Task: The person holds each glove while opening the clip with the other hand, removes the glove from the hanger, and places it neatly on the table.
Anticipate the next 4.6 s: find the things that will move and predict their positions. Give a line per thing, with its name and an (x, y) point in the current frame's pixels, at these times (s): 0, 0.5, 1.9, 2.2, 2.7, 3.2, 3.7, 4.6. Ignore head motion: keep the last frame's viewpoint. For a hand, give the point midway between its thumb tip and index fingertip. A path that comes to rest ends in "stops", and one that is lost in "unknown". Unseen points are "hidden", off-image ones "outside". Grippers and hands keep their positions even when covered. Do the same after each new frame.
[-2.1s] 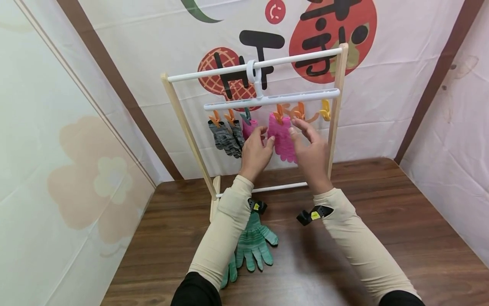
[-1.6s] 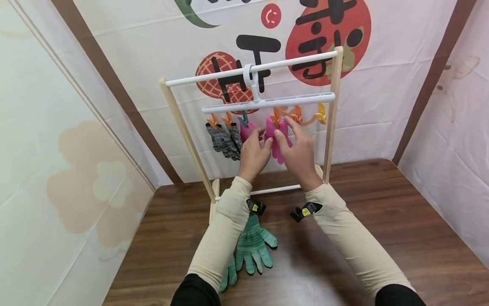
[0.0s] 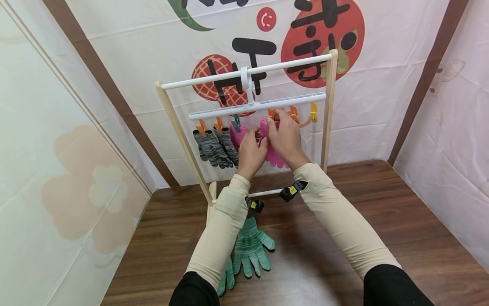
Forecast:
pink knit glove: (272, 148) (275, 150) (272, 159) (271, 170) (277, 195) (286, 221) (284, 233) (283, 236)
left hand: (253, 133) (253, 133) (252, 140) (252, 151) (260, 176) (266, 201) (263, 213) (259, 218)
right hand: (261, 115) (260, 115) (260, 115) (260, 115) (260, 116) (265, 109) (268, 107) (268, 105)

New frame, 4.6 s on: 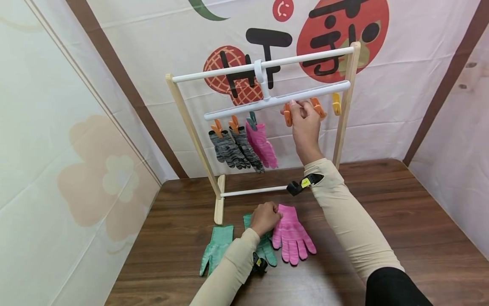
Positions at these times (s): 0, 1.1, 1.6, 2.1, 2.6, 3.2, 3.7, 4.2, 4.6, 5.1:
left hand: (267, 214) (267, 210) (261, 191) (254, 163) (257, 152) (253, 147) (249, 145) (245, 144) (241, 139) (243, 139)
right hand: (281, 100) (279, 106) (281, 115) (272, 128) (251, 123) (241, 118) stops

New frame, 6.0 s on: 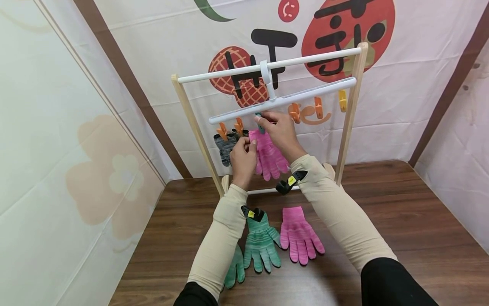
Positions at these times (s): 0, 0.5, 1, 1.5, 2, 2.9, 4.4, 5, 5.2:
pink knit glove: (269, 156) (267, 161) (264, 164) (263, 172) (270, 209) (293, 258) (264, 284) (244, 296) (239, 298)
left hand: (245, 141) (243, 147) (241, 151) (241, 158) (250, 190) (273, 234) (244, 261) (226, 275) (222, 279)
right hand: (246, 115) (246, 115) (246, 116) (254, 107) stops

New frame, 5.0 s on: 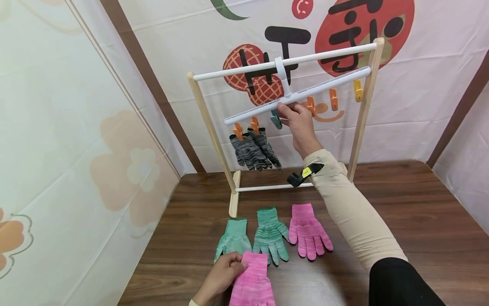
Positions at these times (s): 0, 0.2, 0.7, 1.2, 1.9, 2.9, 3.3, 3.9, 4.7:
pink knit glove: (253, 284) (249, 285) (241, 284) stops
left hand: (237, 265) (233, 268) (224, 269) (220, 264) (223, 176) (245, 137) (247, 136) (252, 136) (248, 135)
right hand: (269, 104) (269, 104) (269, 104) (269, 104) (268, 105) (271, 105) (268, 115) (259, 127) (253, 125)

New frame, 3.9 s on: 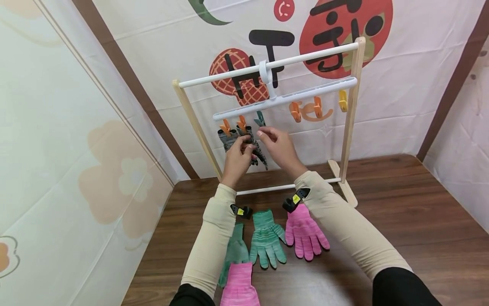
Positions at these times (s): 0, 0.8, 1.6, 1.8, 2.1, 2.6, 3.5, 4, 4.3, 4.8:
gray knit glove: (254, 147) (251, 142) (252, 135) (249, 135) (247, 136) (247, 152) (249, 155) (249, 153) (247, 154) (248, 158)
left hand: (242, 140) (238, 139) (245, 141) (246, 141) (244, 147) (234, 145) (224, 138) stops
right hand: (248, 131) (243, 129) (242, 126) (240, 126) (236, 124) (229, 122) (226, 123) (226, 118) stops

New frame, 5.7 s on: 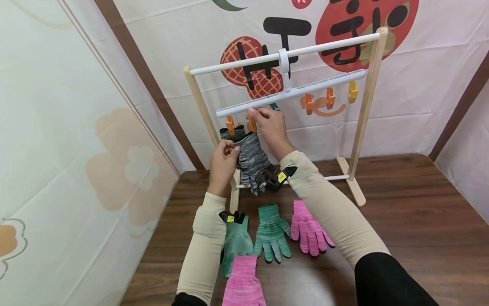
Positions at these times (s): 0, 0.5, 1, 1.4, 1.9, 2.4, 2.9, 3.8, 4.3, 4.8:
gray knit glove: (254, 163) (253, 183) (269, 226) (282, 270) (283, 283) (285, 289) stops
gray knit glove: (232, 136) (232, 136) (232, 136) (232, 136) (232, 136) (232, 136) (232, 136) (243, 164) (244, 162) (240, 165)
left hand: (229, 147) (234, 166) (253, 202) (268, 239) (267, 253) (272, 262) (244, 203) (225, 138) stops
right hand: (239, 111) (238, 110) (240, 107) (242, 106) (243, 107) (243, 106) (243, 108) (247, 113) (238, 129) (227, 124)

